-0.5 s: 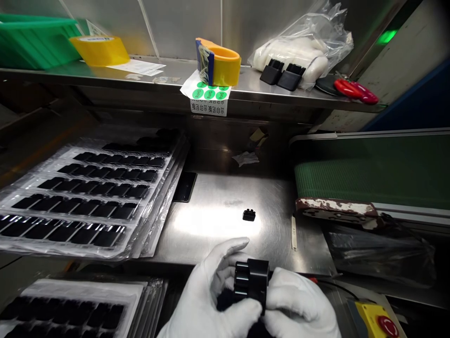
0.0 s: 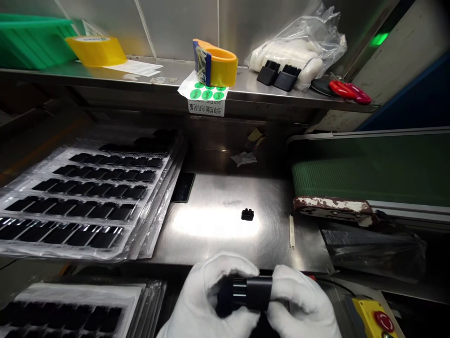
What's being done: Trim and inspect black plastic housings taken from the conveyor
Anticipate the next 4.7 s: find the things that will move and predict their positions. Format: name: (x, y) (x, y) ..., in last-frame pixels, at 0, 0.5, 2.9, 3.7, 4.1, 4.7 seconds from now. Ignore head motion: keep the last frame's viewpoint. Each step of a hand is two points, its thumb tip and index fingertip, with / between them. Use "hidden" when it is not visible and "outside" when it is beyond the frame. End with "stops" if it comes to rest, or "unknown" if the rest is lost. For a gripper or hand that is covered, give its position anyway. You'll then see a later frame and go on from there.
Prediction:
black plastic housing: (247, 214) (247, 214) (246, 214) (261, 254) (269, 259) (272, 258)
left hand: (263, 299)/(257, 284) (256, 297)/(261, 302) unknown

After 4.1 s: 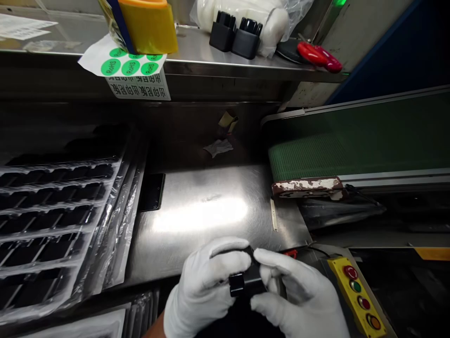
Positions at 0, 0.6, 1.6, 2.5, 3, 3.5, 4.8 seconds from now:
black plastic housing: (246, 279) (250, 284) (265, 295) (257, 323) outside outside outside
orange air blow gun: (290, 253) (290, 253) hidden hidden outside hidden outside
left hand: (246, 278)/(252, 261) (255, 321)/(250, 250) (280, 306)/(279, 276) outside/(277, 325) outside outside outside
right hand: (248, 299)/(254, 257) (261, 311)/(276, 271) (287, 310)/(278, 296) unknown

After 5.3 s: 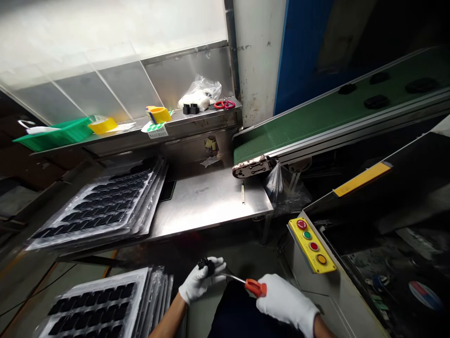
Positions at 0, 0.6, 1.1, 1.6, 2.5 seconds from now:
black plastic housing: (206, 267) (216, 265) (216, 257) (222, 267) (160, 228)
orange air blow gun: (255, 287) (255, 283) (258, 292) (263, 296) (238, 220)
left hand: (210, 266)/(218, 262) (223, 262)/(223, 262) (215, 246)/(221, 246) (225, 259)/(224, 263) (162, 231)/(171, 227)
right hand: (265, 304)/(263, 307) (263, 297)/(269, 301) (264, 307)/(266, 307) (270, 315)/(274, 313) (212, 226)/(213, 234)

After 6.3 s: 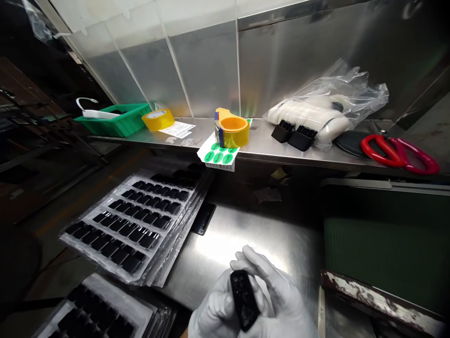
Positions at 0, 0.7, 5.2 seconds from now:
black plastic housing: (244, 299) (248, 280) hidden
left hand: (234, 301)/(258, 306) (263, 297)/(257, 275) outside
right hand: (244, 322)/(247, 252) (255, 296)/(256, 264) unknown

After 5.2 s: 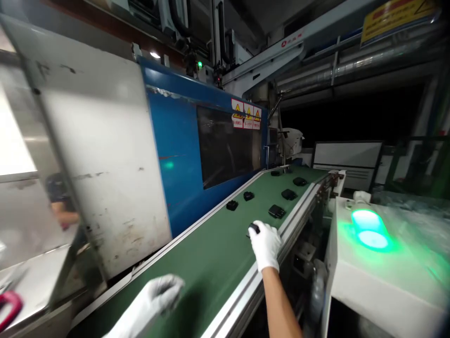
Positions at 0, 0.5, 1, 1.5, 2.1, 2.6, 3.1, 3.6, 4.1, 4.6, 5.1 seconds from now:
black plastic housing: (254, 230) (246, 232) (243, 281) hidden hidden hidden hidden hidden hidden hidden hidden
black plastic housing: (232, 206) (235, 202) outside hidden hidden hidden hidden hidden hidden hidden hidden
left hand: (184, 281)/(184, 289) (236, 204)/(233, 204) outside unknown
right hand: (253, 227)/(257, 224) (245, 237)/(246, 232) (232, 278)/(237, 265) unknown

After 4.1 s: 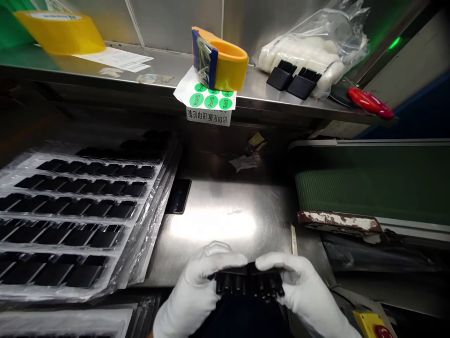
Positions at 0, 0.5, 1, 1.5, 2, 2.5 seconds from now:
black plastic housing: (266, 283) (259, 265) (264, 258) (264, 251) (253, 252) (253, 256)
black plastic housing: (231, 281) (224, 266) (201, 255) (216, 256) (219, 253) (219, 257)
left hand: (243, 283)/(249, 266) (233, 256)/(239, 233) (223, 270)/(210, 249) (232, 284)/(226, 241) (229, 264)/(228, 245) (230, 267)/(230, 244)
right hand: (256, 292)/(254, 268) (260, 267)/(262, 234) (263, 280)/(251, 245) (255, 270)/(251, 239) (241, 261)/(233, 245) (246, 262)/(237, 243)

